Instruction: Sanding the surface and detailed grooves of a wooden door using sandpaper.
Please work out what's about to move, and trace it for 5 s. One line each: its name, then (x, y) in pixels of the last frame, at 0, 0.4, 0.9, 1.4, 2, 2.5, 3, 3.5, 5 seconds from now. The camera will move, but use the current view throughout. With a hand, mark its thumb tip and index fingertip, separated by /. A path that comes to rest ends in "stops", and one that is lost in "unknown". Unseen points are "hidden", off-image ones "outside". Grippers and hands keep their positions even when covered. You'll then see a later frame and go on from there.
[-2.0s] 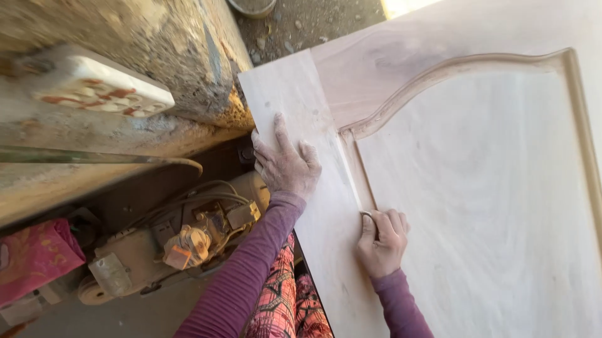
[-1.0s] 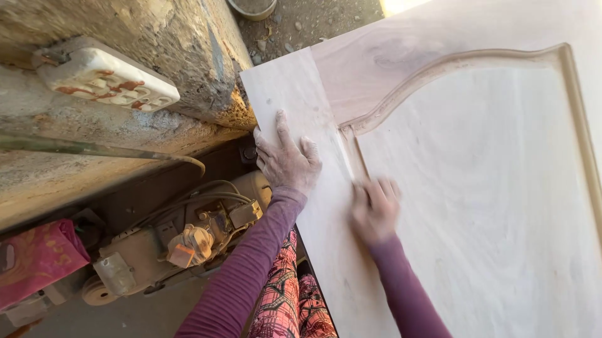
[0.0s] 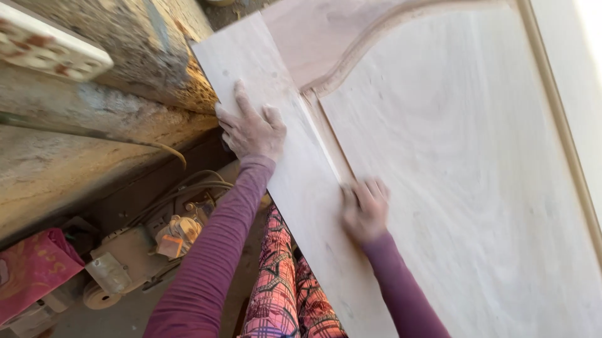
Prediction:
small folded piece of sandpaper: (349, 188) (347, 194) (355, 199) (358, 204) (341, 173) (347, 181) (345, 173) (348, 171) (416, 281)
left hand: (264, 107)/(234, 80) (258, 104)/(227, 76) (257, 99)/(226, 70) (257, 99)/(225, 70) (259, 100)/(227, 71) (262, 98)/(229, 71) (262, 99)/(229, 72) (265, 101)/(229, 71) (260, 108)/(228, 82)
right hand: (350, 191)/(349, 191) (349, 201)/(351, 202) (358, 206)/(358, 207) (358, 204)/(360, 205) (343, 174)/(345, 179) (347, 180)/(349, 184) (345, 173)/(348, 175) (348, 168)/(349, 170) (408, 265)/(413, 278)

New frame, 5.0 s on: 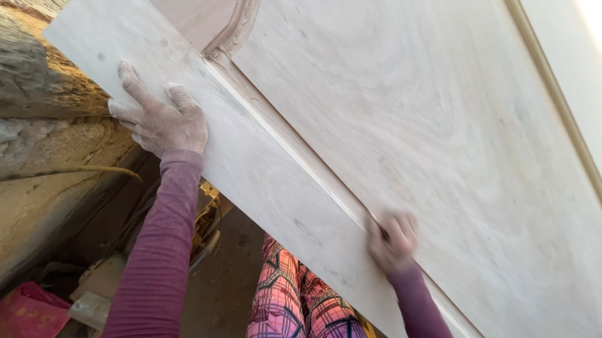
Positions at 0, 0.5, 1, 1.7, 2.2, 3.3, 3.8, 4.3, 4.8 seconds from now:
small folded piece of sandpaper: (380, 228) (317, 167) (460, 332) (375, 243) (307, 173) (288, 149) (373, 248) (419, 297) (381, 258)
left hand: (169, 88)/(117, 65) (165, 101)/(115, 77) (236, 195)/(202, 181) (253, 203)/(222, 187) (259, 208)/(227, 192) (260, 210)/(227, 195) (259, 209)/(229, 193) (263, 209)/(232, 195) (257, 208)/(226, 194)
right hand: (370, 215)/(377, 226) (317, 168)/(327, 179) (453, 319)/(458, 327) (371, 238)/(380, 250) (313, 179)/(321, 185) (289, 153)/(300, 162) (368, 245)/(370, 244) (410, 289)/(411, 290) (381, 257)/(382, 256)

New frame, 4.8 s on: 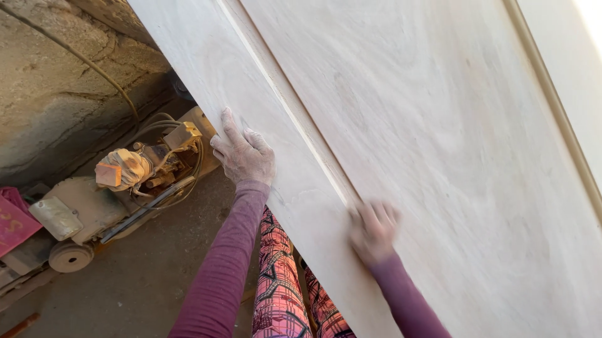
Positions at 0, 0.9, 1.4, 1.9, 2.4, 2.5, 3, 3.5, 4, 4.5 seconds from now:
small folded piece of sandpaper: (356, 212) (344, 193) (350, 199) (353, 210) (319, 151) (321, 154) (295, 113) outside (326, 185) (367, 243)
left hand: (248, 132)/(222, 109) (248, 132)/(224, 109) (247, 133)/(223, 110) (248, 134)/(222, 110) (250, 135)/(226, 113) (252, 133)/(228, 111) (252, 137)/(229, 116) (250, 138)/(231, 119) (241, 139)/(222, 118) (237, 126)/(219, 102)
right hand: (356, 211)/(357, 210) (341, 189)/(341, 191) (347, 196)/(347, 199) (350, 206)/(351, 207) (314, 148)/(315, 147) (317, 148)/(317, 149) (290, 109)/(290, 110) outside (324, 180)/(323, 179) (363, 240)/(360, 237)

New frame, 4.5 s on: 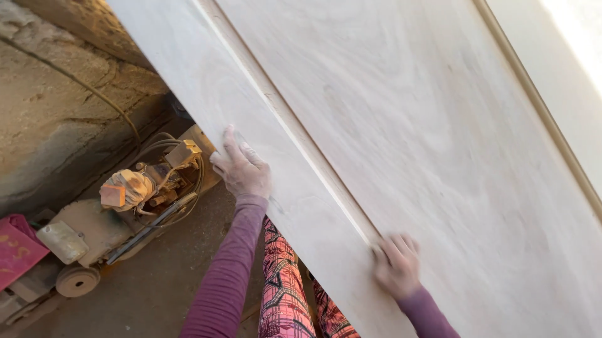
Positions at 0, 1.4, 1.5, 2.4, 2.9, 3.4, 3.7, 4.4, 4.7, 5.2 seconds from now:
small folded piece of sandpaper: (377, 247) (358, 219) (331, 187) (385, 251) (384, 254) (361, 223) (367, 231) (402, 276) outside (392, 269)
left hand: (245, 148)/(227, 128) (248, 140)/(231, 122) (247, 139)/(230, 124) (252, 140)/(236, 123) (252, 139)/(236, 123) (253, 140)/(238, 123) (249, 149)/(230, 128) (234, 140)/(224, 121) (236, 136)/(224, 119) (249, 144)/(225, 126)
right hand: (373, 245)/(370, 242) (358, 218)/(360, 220) (338, 194)/(340, 198) (376, 242)/(378, 246) (380, 248)/(383, 251) (363, 225)/(366, 229) (368, 237)/(370, 233) (399, 277)/(402, 285) (441, 329)/(442, 337) (393, 267)/(397, 279)

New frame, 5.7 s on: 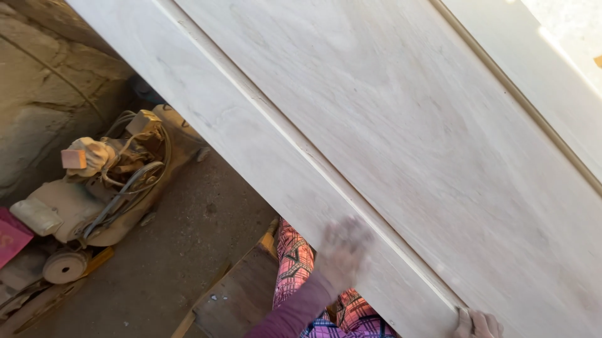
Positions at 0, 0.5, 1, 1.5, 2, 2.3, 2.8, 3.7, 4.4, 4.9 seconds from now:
small folded piece of sandpaper: (465, 313) (372, 222) (340, 187) (375, 227) (321, 164) (379, 229) (353, 206) (348, 198) (314, 160) (331, 182)
left hand: (362, 247)/(360, 215) (281, 154)/(255, 138) (281, 154)/(257, 136) (284, 156)/(259, 138) (280, 154)/(257, 137) (283, 154)/(259, 135) (281, 156)/(257, 139) stops
right hand: (462, 309)/(463, 310) (374, 224)/(376, 226) (341, 189)/(345, 190) (373, 223)/(375, 222) (318, 166)/(323, 167) (372, 223)/(372, 222) (354, 206)/(354, 205) (348, 195)/(349, 197) (316, 162)/(318, 164) (331, 181)/(332, 181)

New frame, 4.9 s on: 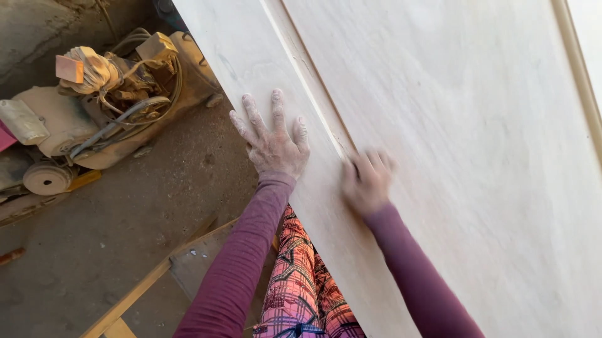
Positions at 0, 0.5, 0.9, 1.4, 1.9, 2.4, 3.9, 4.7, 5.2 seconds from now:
small folded piece of sandpaper: (350, 163) (386, 230) (392, 237) (391, 239) (381, 221) (359, 184) (371, 211) (369, 182) (357, 167)
right hand: (349, 162)/(351, 163) (384, 227)/(383, 226) (387, 234)/(388, 234) (391, 240)/(391, 240) (382, 225)/(383, 225) (365, 191)/(366, 193) (371, 205)/(371, 208) (368, 175)/(375, 188) (356, 169)/(360, 173)

